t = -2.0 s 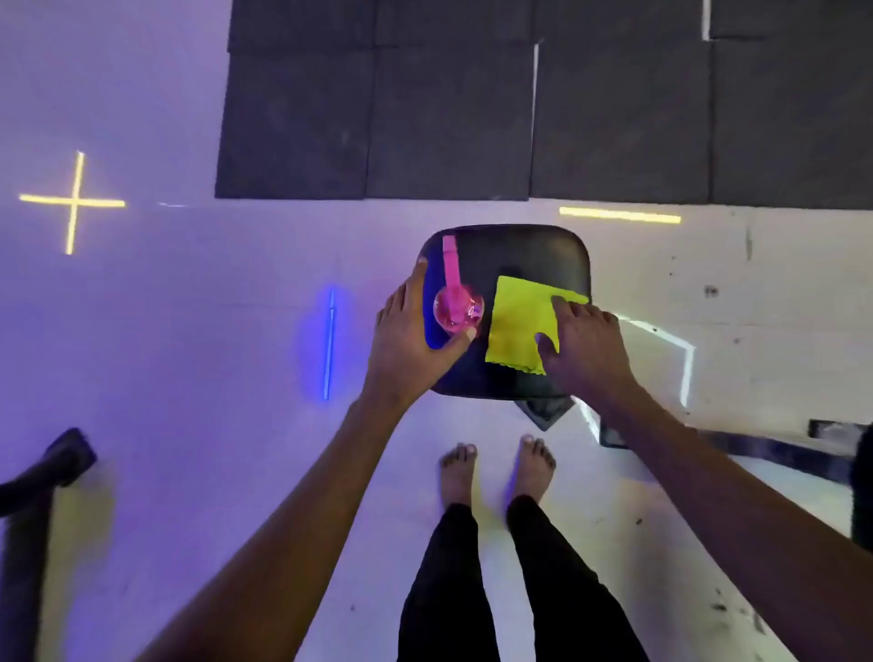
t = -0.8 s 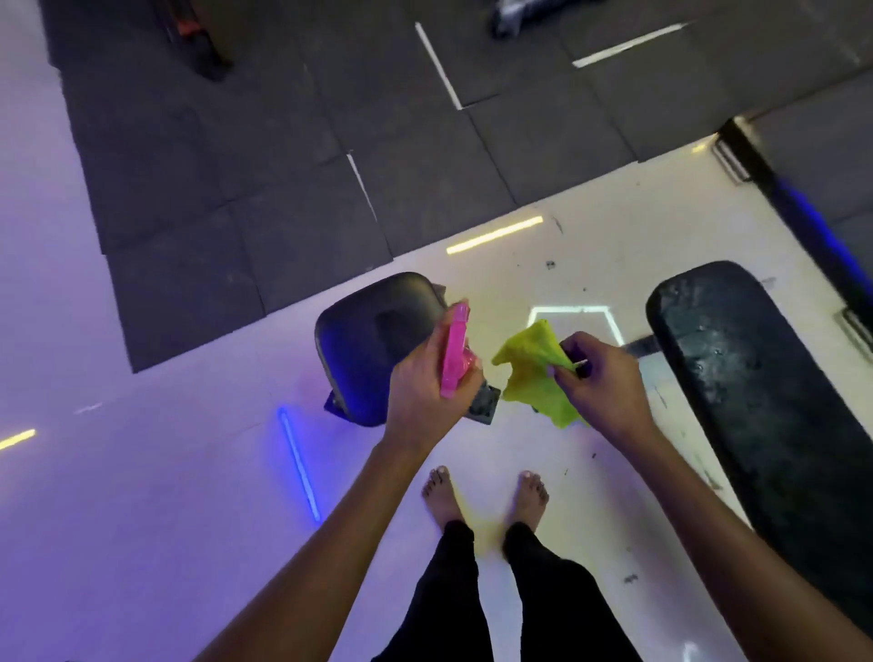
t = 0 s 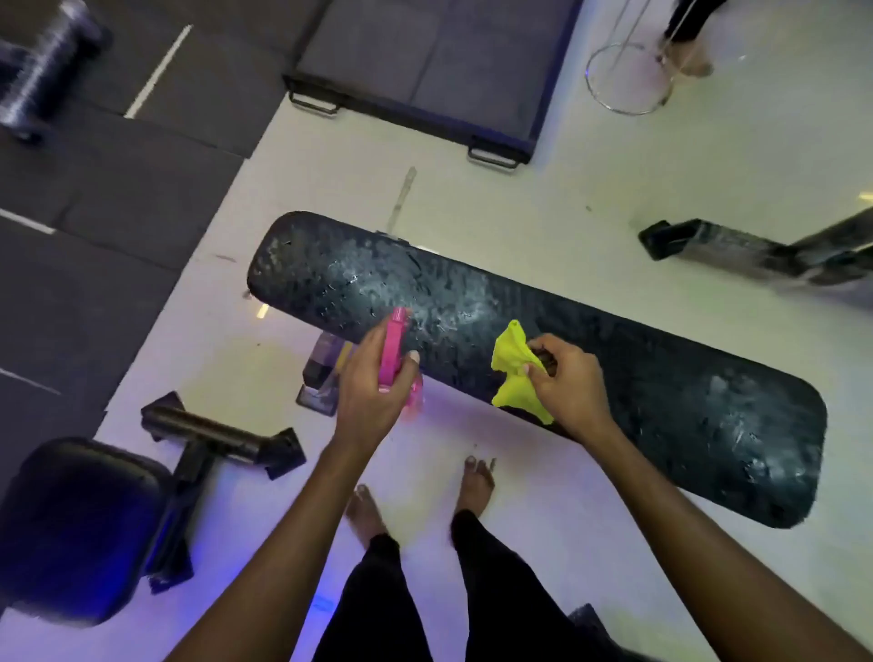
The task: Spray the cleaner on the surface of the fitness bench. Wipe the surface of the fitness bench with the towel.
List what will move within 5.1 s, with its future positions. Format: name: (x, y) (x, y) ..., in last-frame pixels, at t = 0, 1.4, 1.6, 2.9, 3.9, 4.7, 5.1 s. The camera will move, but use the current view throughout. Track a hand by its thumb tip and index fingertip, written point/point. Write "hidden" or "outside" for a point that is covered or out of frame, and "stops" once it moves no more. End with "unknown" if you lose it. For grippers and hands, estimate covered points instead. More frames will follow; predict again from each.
pink spray bottle: (401, 362) (348, 375) (323, 382) (424, 411) (605, 324) (608, 337) (608, 337)
yellow-green towel: (520, 373) (554, 356) (554, 356) (561, 361) (624, 426) (537, 402) (443, 356)
left hand: (414, 353)/(405, 325) (344, 320)/(345, 316) (317, 324)/(325, 334) (457, 358)/(438, 376) (653, 332)/(636, 295) (527, 421)/(518, 411) (416, 358)/(421, 356)
right hand: (527, 371)/(526, 357) (374, 322)/(393, 279) (367, 317)/(388, 276) (528, 364)/(553, 341) (648, 409)/(655, 394) (543, 380)/(547, 386) (472, 354)/(468, 351)

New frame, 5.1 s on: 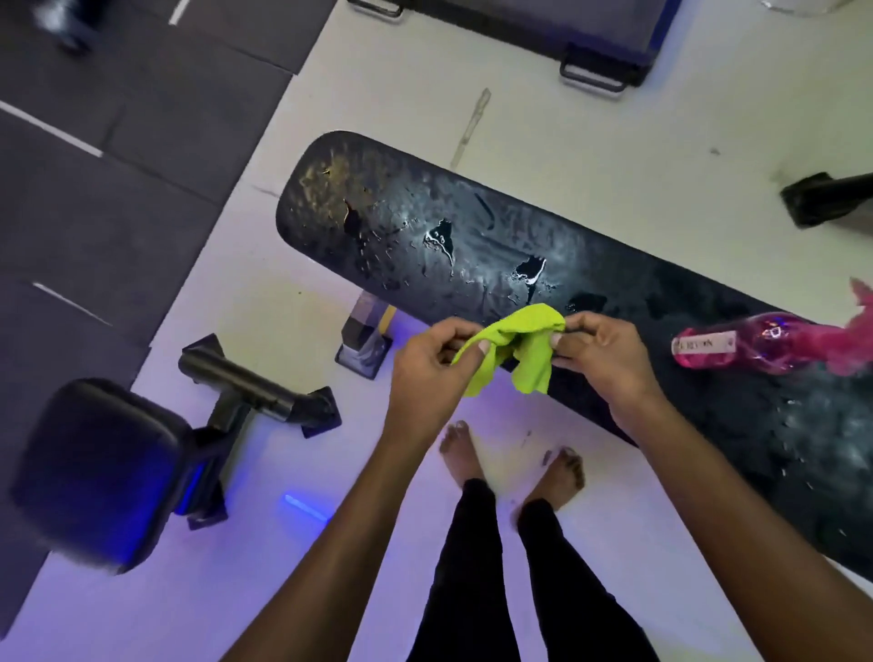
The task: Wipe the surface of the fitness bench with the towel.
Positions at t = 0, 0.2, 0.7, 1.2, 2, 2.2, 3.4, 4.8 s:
yellow-green towel: (514, 344) (455, 300) (314, 156) (349, 199) (321, 205) (320, 200) (329, 195) (379, 219)
left hand: (477, 347)/(485, 345) (392, 290)/(401, 288) (258, 180)/(262, 169) (372, 195)/(370, 162) (325, 192)/(299, 163) (336, 161)/(310, 138) (353, 177)/(336, 142) (418, 206)/(403, 168)
right hand: (556, 345)/(551, 341) (514, 285)/(511, 284) (377, 107)/(374, 110) (404, 231)/(408, 190) (387, 222)/(406, 171) (387, 223)/(408, 172) (394, 225)/(410, 174) (470, 265)/(493, 216)

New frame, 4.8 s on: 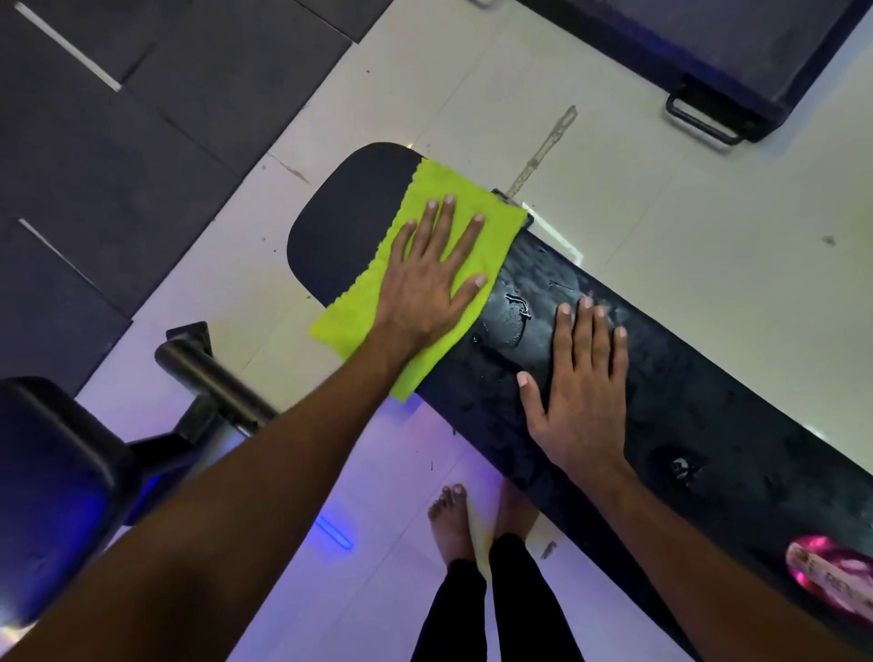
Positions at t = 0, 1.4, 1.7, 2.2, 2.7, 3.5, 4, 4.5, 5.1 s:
yellow-green towel: (421, 273) (487, 327) (480, 330) (481, 343) (481, 357) (552, 357) (580, 384) (599, 406) (627, 468)
left hand: (478, 271)/(468, 215) (544, 324)/(528, 268) (527, 335)/(507, 281) (523, 350)/(508, 295) (523, 377)/(501, 324) (613, 350)/(624, 296) (626, 389)/(639, 333) (638, 415)/(650, 359) (686, 493)/(676, 428)
right hand: (529, 366)/(576, 308) (575, 401)/(628, 347) (593, 416)/(647, 364) (594, 425)/(651, 374) (600, 429)/(662, 387) (632, 456)/(703, 416) (643, 500)/(716, 462) (649, 529)/(719, 491) (665, 573)/(734, 534)

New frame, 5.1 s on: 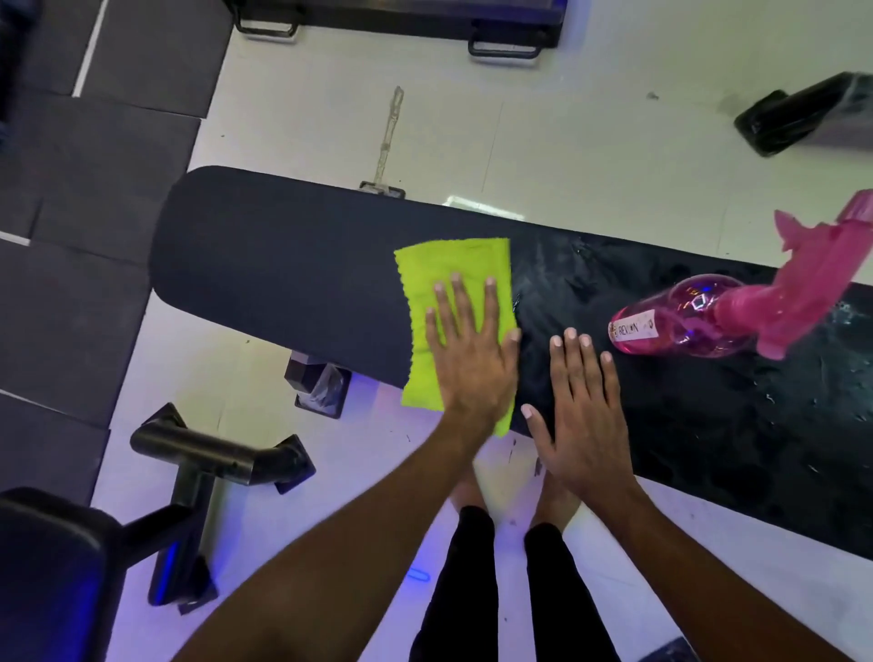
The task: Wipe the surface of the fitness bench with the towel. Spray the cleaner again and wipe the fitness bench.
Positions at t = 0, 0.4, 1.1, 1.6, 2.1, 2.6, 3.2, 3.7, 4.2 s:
pink spray bottle: (730, 308) (730, 308) (730, 308) (730, 308) (730, 308) (730, 308) (730, 308) (730, 308) (658, 291)
yellow-green towel: (458, 325) (478, 309) (522, 293) (505, 310) (485, 361) (509, 351) (528, 298) (530, 317) (522, 315)
left hand: (508, 322)/(481, 277) (525, 308)/(508, 258) (575, 295)/(584, 246) (545, 303)/(541, 251) (532, 380)/(504, 334) (565, 359)/(538, 310) (589, 291)/(594, 242) (561, 322)/(561, 271) (799, 330)/(763, 210)
right hand: (533, 398)/(567, 340) (563, 417)/(602, 359) (589, 420)/(638, 371) (604, 422)/(653, 373) (625, 433)/(668, 379) (627, 423)/(684, 373) (637, 410)/(694, 362) (649, 422)/(698, 372) (720, 453)/(789, 409)

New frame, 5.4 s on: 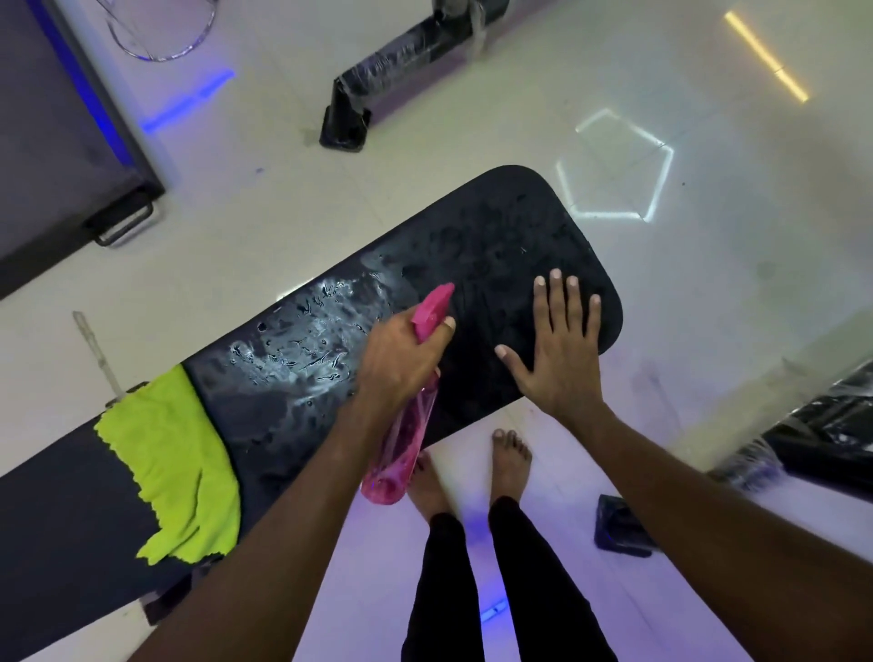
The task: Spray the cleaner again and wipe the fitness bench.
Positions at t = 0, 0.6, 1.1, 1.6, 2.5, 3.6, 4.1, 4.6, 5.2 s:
pink spray bottle: (411, 410) (395, 457) (289, 477) (287, 527) (48, 522) (53, 515) stops
yellow-green towel: (177, 464) (177, 464) (177, 464) (177, 464) (177, 464) (166, 467) (254, 448) (414, 348) (522, 260)
left hand: (448, 317)/(432, 349) (451, 384)/(438, 396) (300, 399)/(300, 415) (288, 456)/(296, 453) outside (109, 546)/(71, 550) (232, 417)/(253, 386) (360, 320)/(365, 301) (431, 273)/(415, 226)
right hand: (504, 339)/(548, 280) (504, 354)/(571, 313) (387, 399)/(424, 336) (378, 416)/(414, 354) (263, 460)/(255, 396) (211, 478)/(212, 468) (278, 436)/(267, 431) (479, 343)/(477, 334) (526, 319)/(528, 297)

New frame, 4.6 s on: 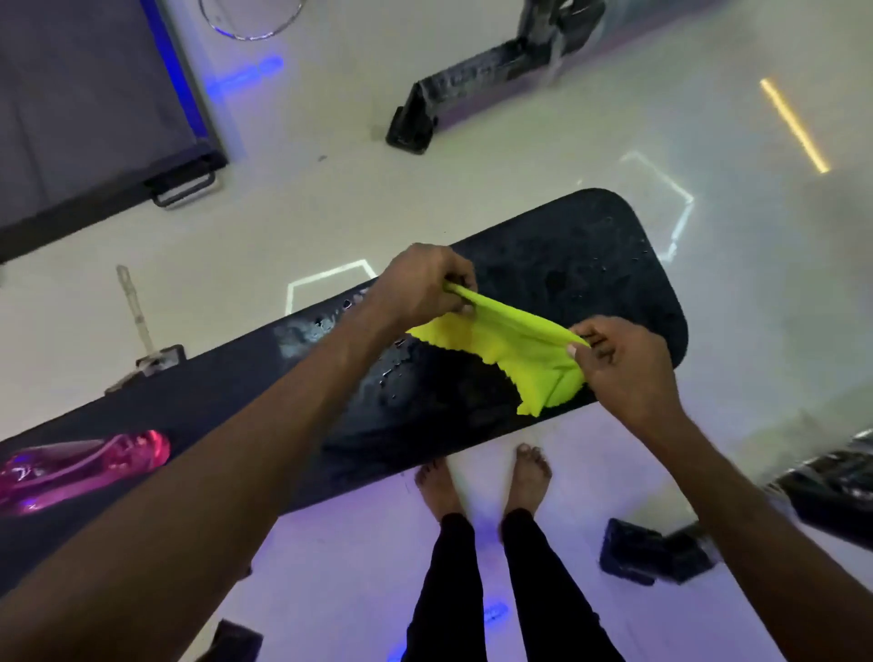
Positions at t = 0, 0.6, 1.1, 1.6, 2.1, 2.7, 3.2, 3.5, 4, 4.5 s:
yellow-green towel: (507, 344) (611, 277) (630, 296) (623, 278) (631, 285) (640, 301) (645, 307) (637, 301) (621, 317) (593, 313)
left hand: (463, 310)/(467, 293) (516, 277)/(507, 232) (514, 278)/(505, 231) (511, 279)/(505, 232) (513, 281)/(505, 232) (512, 279)/(504, 231) (511, 279)/(504, 232) (512, 279)/(504, 232) (511, 279)/(504, 231) (505, 281)/(500, 236)
right hand: (573, 348)/(571, 338) (605, 333)/(608, 313) (595, 301)/(619, 257) (580, 275)/(609, 230) (592, 281)/(619, 243) (607, 290)/(646, 259) (626, 305)/(658, 273) (606, 294)/(631, 256) (584, 304)/(622, 275) (548, 309)/(579, 269)

